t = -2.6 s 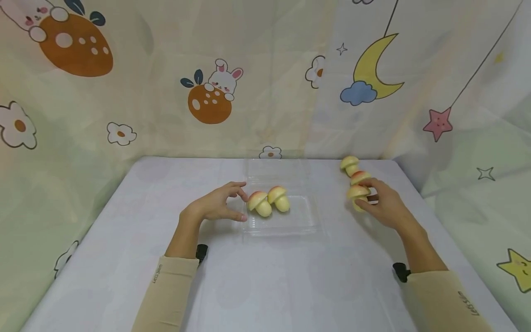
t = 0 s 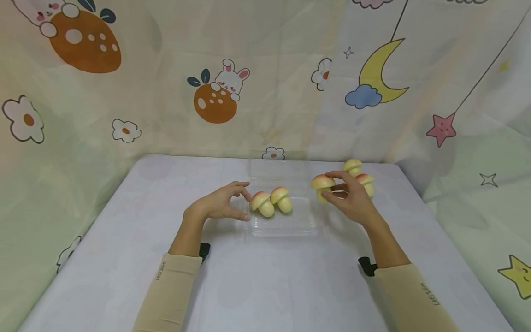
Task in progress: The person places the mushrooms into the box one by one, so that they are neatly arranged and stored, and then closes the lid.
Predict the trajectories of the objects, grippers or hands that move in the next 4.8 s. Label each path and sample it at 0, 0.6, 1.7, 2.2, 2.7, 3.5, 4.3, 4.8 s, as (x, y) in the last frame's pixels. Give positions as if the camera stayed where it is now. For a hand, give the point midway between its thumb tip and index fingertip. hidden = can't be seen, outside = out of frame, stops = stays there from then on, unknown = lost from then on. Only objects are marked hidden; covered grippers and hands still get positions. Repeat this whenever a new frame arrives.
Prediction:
yellow toy mushroom with red-tipped cap: (323, 186) (311, 188) (302, 195) stops
right hand: (327, 185) (316, 187) (302, 194) (302, 196) (300, 198) (299, 197) (310, 192) (321, 188)

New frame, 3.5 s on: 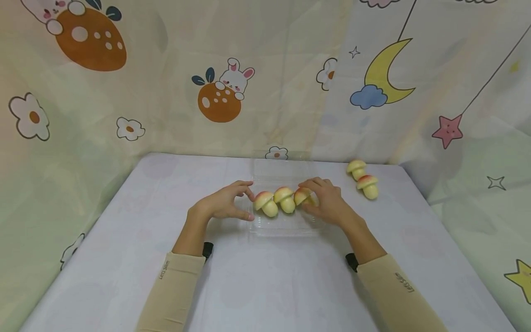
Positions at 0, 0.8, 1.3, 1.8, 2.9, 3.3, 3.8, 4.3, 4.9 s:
right hand: (303, 198) (314, 193) (325, 189) (334, 185) (354, 186) (357, 182) (361, 182) (363, 187) (366, 189)

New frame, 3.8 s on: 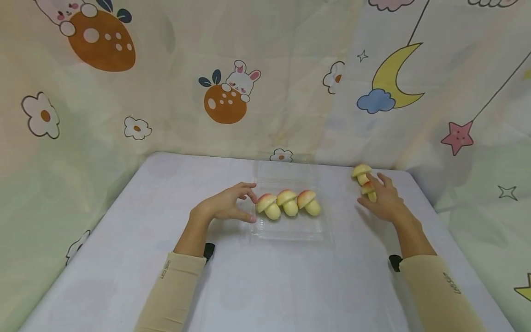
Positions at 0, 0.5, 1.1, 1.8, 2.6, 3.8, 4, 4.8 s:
yellow toy mushroom with red-tipped cap: (369, 191) (369, 192) (368, 197) (363, 195) (349, 188) (327, 190) (322, 191) (308, 199)
right hand: (366, 187) (368, 192) (371, 194) (366, 191) (351, 186) (330, 191) (326, 192) (312, 200)

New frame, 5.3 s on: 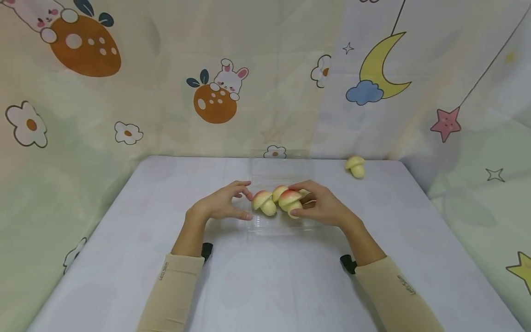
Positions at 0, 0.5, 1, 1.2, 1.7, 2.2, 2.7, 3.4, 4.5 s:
yellow toy mushroom with red-tipped cap: (291, 203) (287, 208) (284, 212) (283, 213) (282, 214) (282, 214) stops
right hand: (292, 203) (288, 208) (284, 213) (283, 214) (282, 216) (283, 215) (283, 212) (298, 195) (326, 175)

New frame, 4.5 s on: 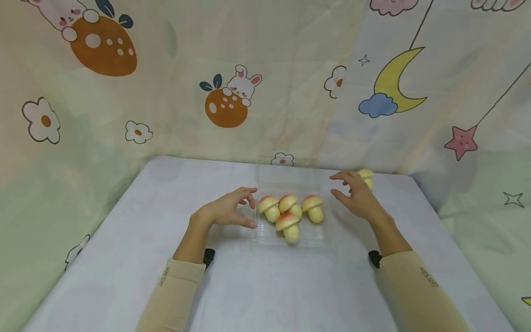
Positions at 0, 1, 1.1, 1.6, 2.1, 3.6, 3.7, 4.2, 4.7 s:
yellow toy mushroom with red-tipped cap: (366, 179) (366, 179) (366, 179) (366, 179) (359, 182) (351, 189) (350, 187) (344, 185) (337, 188)
right hand: (335, 186) (349, 179) (351, 179) (358, 178) (360, 182) (353, 185) (353, 185) (347, 185) (339, 188)

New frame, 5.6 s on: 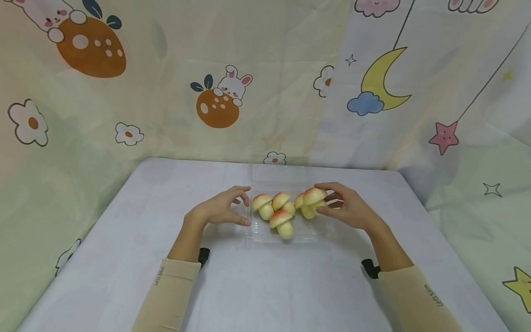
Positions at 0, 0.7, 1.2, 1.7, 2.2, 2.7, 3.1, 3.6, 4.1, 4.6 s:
yellow toy mushroom with red-tipped cap: (315, 199) (309, 211) (304, 217) (301, 221) stops
right hand: (320, 199) (311, 211) (307, 219) (303, 222) (305, 221) (306, 222) (308, 219) (314, 188) (313, 169) (314, 164)

